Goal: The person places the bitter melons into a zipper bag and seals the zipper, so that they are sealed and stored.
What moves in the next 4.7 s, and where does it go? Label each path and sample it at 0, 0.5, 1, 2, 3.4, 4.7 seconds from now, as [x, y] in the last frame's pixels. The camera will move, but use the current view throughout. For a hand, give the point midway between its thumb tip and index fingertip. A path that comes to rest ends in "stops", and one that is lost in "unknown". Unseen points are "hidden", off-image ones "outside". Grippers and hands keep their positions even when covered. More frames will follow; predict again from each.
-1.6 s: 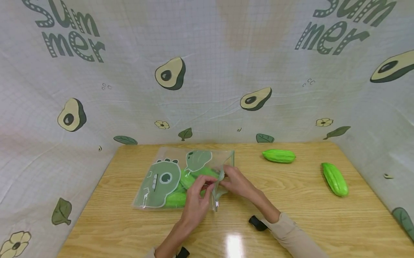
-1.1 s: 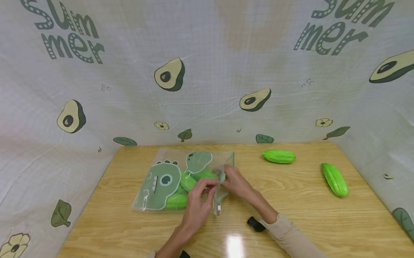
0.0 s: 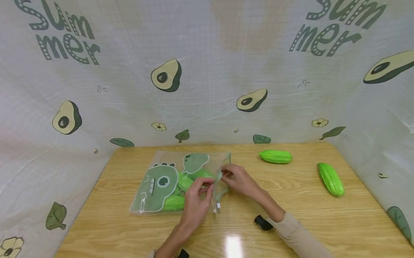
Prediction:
right hand: [221, 177] [228, 175] [237, 172] [253, 165] [262, 156] [265, 159]

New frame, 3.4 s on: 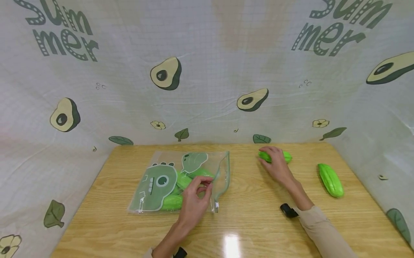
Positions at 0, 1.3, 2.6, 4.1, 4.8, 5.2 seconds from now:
green bitter melon: [276, 156] [276, 156] [270, 165] [261, 172] [255, 171] [252, 170]

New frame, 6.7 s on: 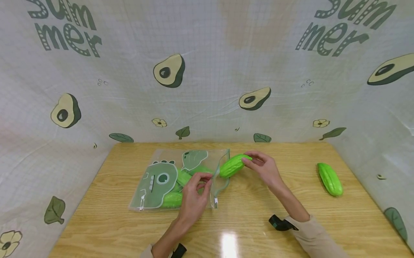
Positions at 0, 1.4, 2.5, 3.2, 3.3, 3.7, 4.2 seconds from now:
green bitter melon: [234, 166] [225, 172] [221, 171] [216, 172] [216, 172] [214, 171] [212, 171]
right hand: [246, 159] [236, 166] [233, 168] [230, 170] [229, 170] [227, 169] [226, 170]

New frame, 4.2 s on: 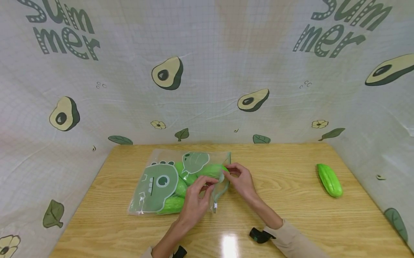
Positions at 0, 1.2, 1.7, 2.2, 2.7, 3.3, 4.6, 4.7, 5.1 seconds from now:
green bitter melon: [211, 173] [204, 174] [202, 174] stops
right hand: [225, 172] [220, 173] [219, 174] [217, 174] [216, 171] [213, 172] [222, 175] [224, 175] [229, 177]

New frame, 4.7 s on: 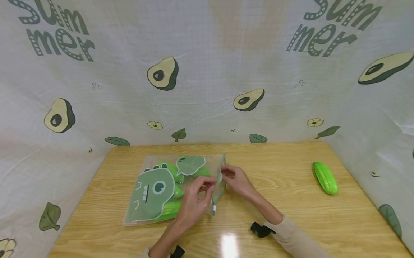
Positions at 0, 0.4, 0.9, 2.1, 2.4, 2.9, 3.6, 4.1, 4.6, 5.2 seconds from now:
right hand: [221, 174] [226, 176] [236, 176] [266, 172] [273, 171] [286, 172] [306, 173] [322, 176] [334, 181] [335, 184]

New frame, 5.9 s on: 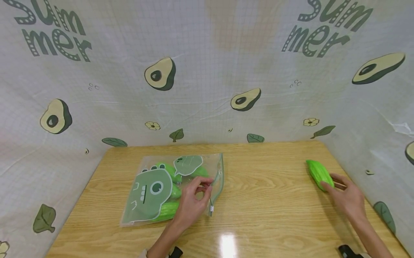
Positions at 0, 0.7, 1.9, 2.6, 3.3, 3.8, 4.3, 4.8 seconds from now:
green bitter melon: [320, 176] [306, 172] [270, 170] [251, 172] [234, 180] [225, 186] [219, 187] [213, 188]
right hand: [333, 181] [319, 178] [281, 175] [262, 177] [245, 183] [234, 188] [228, 187] [222, 186]

